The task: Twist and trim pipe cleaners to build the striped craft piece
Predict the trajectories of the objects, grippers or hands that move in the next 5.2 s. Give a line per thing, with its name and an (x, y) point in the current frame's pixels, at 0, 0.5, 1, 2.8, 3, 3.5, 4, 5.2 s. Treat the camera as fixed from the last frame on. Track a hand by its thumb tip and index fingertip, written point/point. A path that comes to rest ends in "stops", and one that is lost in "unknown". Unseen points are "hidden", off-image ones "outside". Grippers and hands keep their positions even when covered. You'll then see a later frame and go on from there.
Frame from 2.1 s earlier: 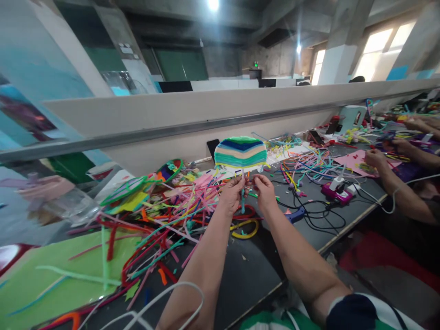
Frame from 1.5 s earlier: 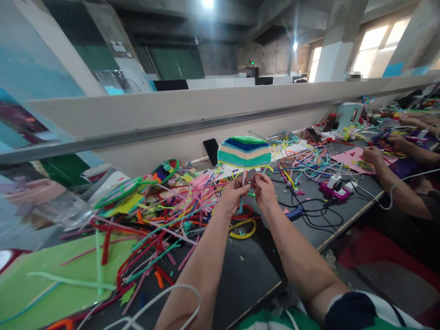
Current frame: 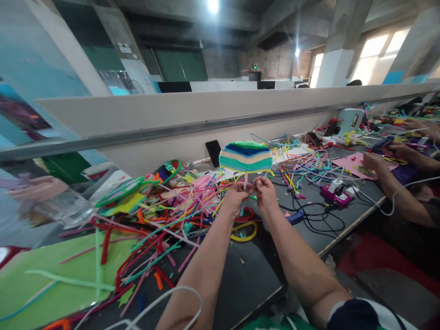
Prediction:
striped pipe-cleaner fan with blue handle: (245, 159) (245, 157) (239, 156) (247, 157) (242, 161) (237, 161) (243, 157) (201, 187)
left hand: (255, 190)/(251, 186) (251, 186)/(249, 182) (229, 176)/(240, 175) (243, 182)/(244, 174) (241, 181)/(243, 179) (239, 181)/(241, 179) (240, 181)/(240, 189) (190, 178)/(197, 172)
right hand: (256, 180)/(258, 180) (256, 180)/(258, 179) (253, 181)/(253, 177) (254, 179)/(250, 173) (253, 178)/(249, 174) (254, 178)/(244, 182) (258, 176)/(247, 176) (224, 209)/(221, 206)

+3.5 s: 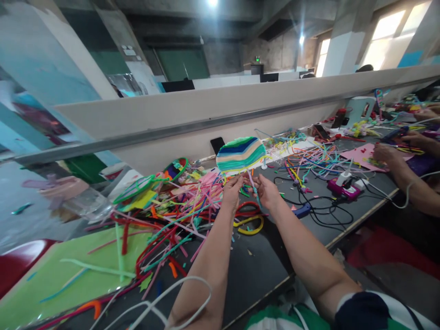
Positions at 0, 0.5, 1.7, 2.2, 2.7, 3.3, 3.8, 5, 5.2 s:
striped pipe-cleaner fan with blue handle: (241, 157) (247, 152) (208, 182) (210, 184) (210, 181) (211, 185) (208, 184) (215, 193) (215, 195)
left hand: (244, 176)/(246, 175) (245, 176)/(246, 185) (197, 174)/(203, 169) (196, 177)/(202, 171) (197, 173)/(205, 168) (201, 174)/(208, 170) (197, 173)/(205, 168) (212, 180)/(217, 179) (213, 182)/(218, 182)
right hand: (259, 173)/(249, 177) (263, 171)/(252, 171) (230, 203)/(228, 201) (231, 203)/(228, 202) (237, 191)/(233, 190) (238, 191)/(235, 190) (231, 213)/(226, 208) (244, 188)/(242, 190) (242, 191)/(244, 194)

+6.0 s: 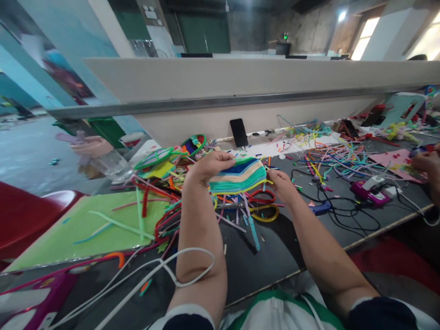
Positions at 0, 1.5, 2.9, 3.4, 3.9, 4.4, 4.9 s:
striped pipe-cleaner fan with blue handle: (239, 177) (265, 160) (260, 163) (259, 163) (248, 175) (249, 177) (241, 193)
left hand: (239, 163)/(239, 166) (242, 164)/(239, 168) (246, 158)/(245, 155) (216, 170)/(211, 164) (228, 187)/(228, 190) (225, 187)/(226, 198) (230, 192)/(230, 189)
right hand: (270, 171)/(262, 176) (285, 163)/(279, 162) (280, 164)/(273, 166) (280, 165)/(273, 164) (269, 170)/(263, 171) (269, 171)/(263, 171) (260, 179)/(256, 180)

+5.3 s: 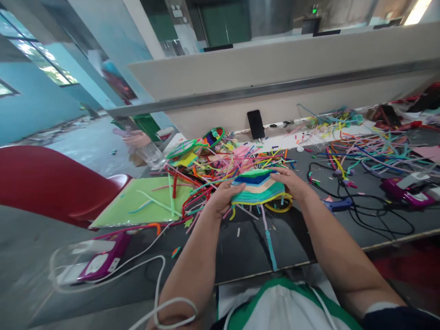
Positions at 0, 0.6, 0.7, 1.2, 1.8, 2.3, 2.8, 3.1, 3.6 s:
striped pipe-cleaner fan with blue handle: (258, 188) (261, 194) (260, 194) (245, 181) (236, 174) (238, 176) (239, 175) (247, 180) (253, 184)
scissors with yellow and red handles: (276, 199) (276, 199) (276, 199) (276, 199) (271, 200) (286, 199) (323, 203) (314, 195) (301, 191)
left hand: (247, 186)/(250, 184) (252, 198)/(254, 189) (252, 198)/(254, 189) (237, 182)/(236, 178) (226, 178)/(226, 176) (228, 179)/(227, 177) (230, 179)/(230, 178) (237, 183)/(236, 179) (243, 186)/(242, 181)
right hand: (271, 176)/(265, 169) (270, 194)/(261, 176) (270, 194)/(261, 176) (280, 165)/(276, 161) (274, 203)/(265, 189) (288, 200)/(284, 192) (311, 214)/(303, 194) (292, 199)/(296, 183) (281, 194)/(290, 181)

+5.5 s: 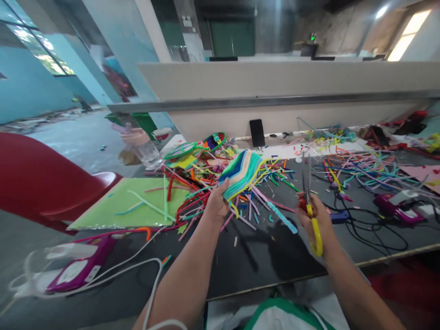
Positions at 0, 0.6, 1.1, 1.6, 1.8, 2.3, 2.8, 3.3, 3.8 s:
striped pipe-cleaner fan with blue handle: (241, 175) (249, 177) (258, 181) (262, 184) (262, 184) (261, 184) (263, 184) (243, 176) (256, 196)
scissors with yellow and red handles: hidden (295, 203) (299, 199) (299, 197) (300, 199) (299, 197) (299, 199) (287, 200) (280, 225)
left hand: (231, 179)/(234, 177) (239, 182)/(241, 177) (251, 188)/(252, 182) (257, 192)/(257, 184) (257, 191)/(257, 184) (258, 192)/(257, 184) (258, 191)/(257, 184) (233, 183)/(234, 175) (242, 193)/(244, 187)

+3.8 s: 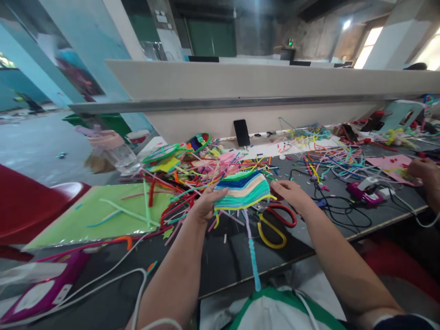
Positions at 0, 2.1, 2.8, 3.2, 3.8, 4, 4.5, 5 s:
striped pipe-cleaner fan with blue handle: (243, 192) (245, 198) (245, 183) (250, 181) (252, 182) (254, 180) (262, 173) (263, 170)
left hand: (229, 190)/(231, 185) (234, 194)/(237, 190) (217, 177)/(226, 177) (231, 187)/(230, 194) (234, 187)/(234, 195) (232, 184)/(236, 191) (225, 178)/(226, 175) (199, 198)/(208, 195)
right hand: (270, 185)/(268, 195) (264, 207)/(259, 182) (259, 182)/(256, 180) (262, 178)/(260, 179) (264, 179)/(262, 180) (267, 177)/(265, 177) (273, 174)/(271, 173) (275, 174)/(272, 173)

